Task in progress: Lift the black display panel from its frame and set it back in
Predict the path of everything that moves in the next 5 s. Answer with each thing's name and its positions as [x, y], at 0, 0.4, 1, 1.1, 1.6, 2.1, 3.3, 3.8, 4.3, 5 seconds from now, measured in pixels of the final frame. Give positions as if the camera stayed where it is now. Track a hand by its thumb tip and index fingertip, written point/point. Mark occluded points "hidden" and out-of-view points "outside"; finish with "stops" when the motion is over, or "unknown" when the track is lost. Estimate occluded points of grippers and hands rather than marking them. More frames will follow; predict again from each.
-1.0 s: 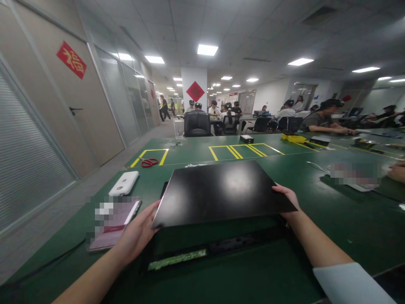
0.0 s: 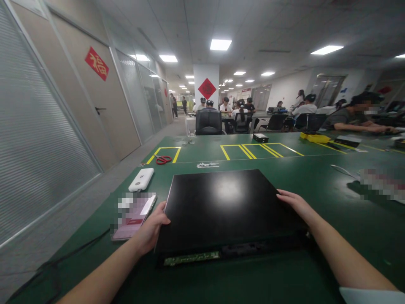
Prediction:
left hand: [172, 223]/[175, 201] [178, 215]/[171, 198] [177, 215]/[170, 198] [176, 215]/[169, 198] [179, 214]/[176, 202] [177, 215]/[177, 203] [180, 215]/[180, 206] [180, 216]/[180, 207] [177, 219]/[179, 205] [164, 222]/[175, 204]
right hand: [275, 198]/[272, 191] [274, 200]/[273, 190] [278, 196]/[277, 189] [278, 197]/[276, 190] [284, 197]/[282, 191] [286, 198]/[283, 192] [284, 199]/[281, 196] [282, 198]/[281, 197] [286, 198]/[282, 196] [273, 197]/[278, 192]

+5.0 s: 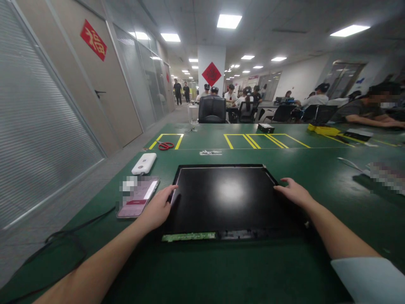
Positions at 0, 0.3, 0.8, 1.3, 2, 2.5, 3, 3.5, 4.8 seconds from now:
black display panel: [227, 196] [225, 196] [224, 196] [225, 196] [225, 195] [224, 191] [225, 190] [224, 192] [226, 187]
left hand: [167, 203]/[178, 187] [168, 201]/[175, 187] [169, 198]/[176, 189] [169, 199]/[180, 192] [171, 194]/[171, 184] [172, 193]/[167, 179] [175, 191]/[178, 181] [170, 189]/[178, 181] [178, 193]/[177, 176]

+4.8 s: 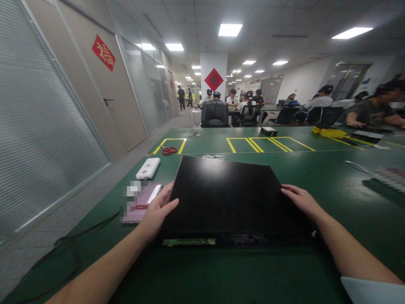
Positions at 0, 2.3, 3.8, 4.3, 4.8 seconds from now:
black display panel: [229, 193] [307, 173] [303, 170] [276, 174] [245, 179]
black monitor frame with green circuit board: [228, 203] [231, 202] [223, 190] stops
left hand: [181, 199]/[180, 181] [192, 224]/[198, 208] [192, 226]/[199, 212] [185, 204]/[185, 189] [172, 190]/[177, 184]
right hand: [282, 189]/[279, 187] [318, 186]/[334, 190] [314, 184]/[331, 187] unknown

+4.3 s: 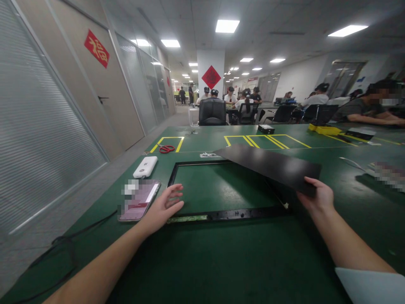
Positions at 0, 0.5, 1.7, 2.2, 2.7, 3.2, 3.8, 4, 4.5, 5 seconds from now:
black display panel: [273, 171] [242, 176] [217, 182] [216, 181] [214, 181] [216, 182] stops
left hand: [183, 201]/[183, 187] [170, 187]/[175, 182] [171, 199]/[174, 179] [167, 193]/[165, 182] [166, 193]/[164, 181] [170, 193]/[166, 182] [177, 196]/[173, 185] stops

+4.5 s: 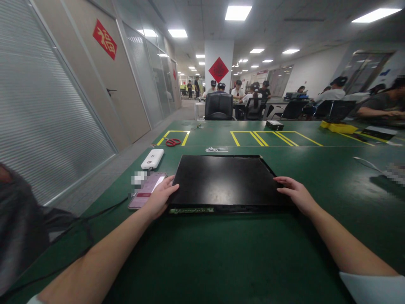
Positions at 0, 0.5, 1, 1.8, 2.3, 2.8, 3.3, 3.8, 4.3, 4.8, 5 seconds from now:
left hand: [184, 186]/[182, 175] [182, 186]/[181, 174] [183, 185]/[181, 173] [183, 185]/[182, 172] [183, 184]/[182, 172] [184, 181]/[183, 172] [184, 184]/[181, 175] [187, 189]/[183, 176] [191, 201]/[185, 174] [192, 210]/[191, 182] [192, 209]/[191, 184]
right hand: [277, 187]/[274, 180] [270, 198]/[268, 182] [270, 199]/[268, 182] [270, 200]/[267, 181] [269, 204]/[265, 183] stops

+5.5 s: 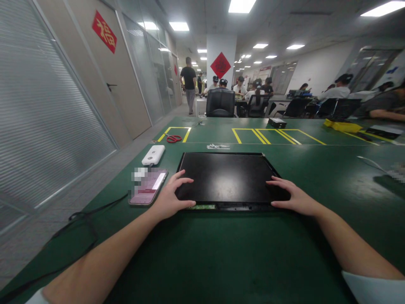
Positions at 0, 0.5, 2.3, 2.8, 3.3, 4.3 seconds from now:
right hand: [272, 203]/[266, 183] [272, 202]/[266, 183] [271, 200]/[266, 185] [270, 200]/[269, 183] [269, 200]/[268, 183] [284, 186]/[278, 182]

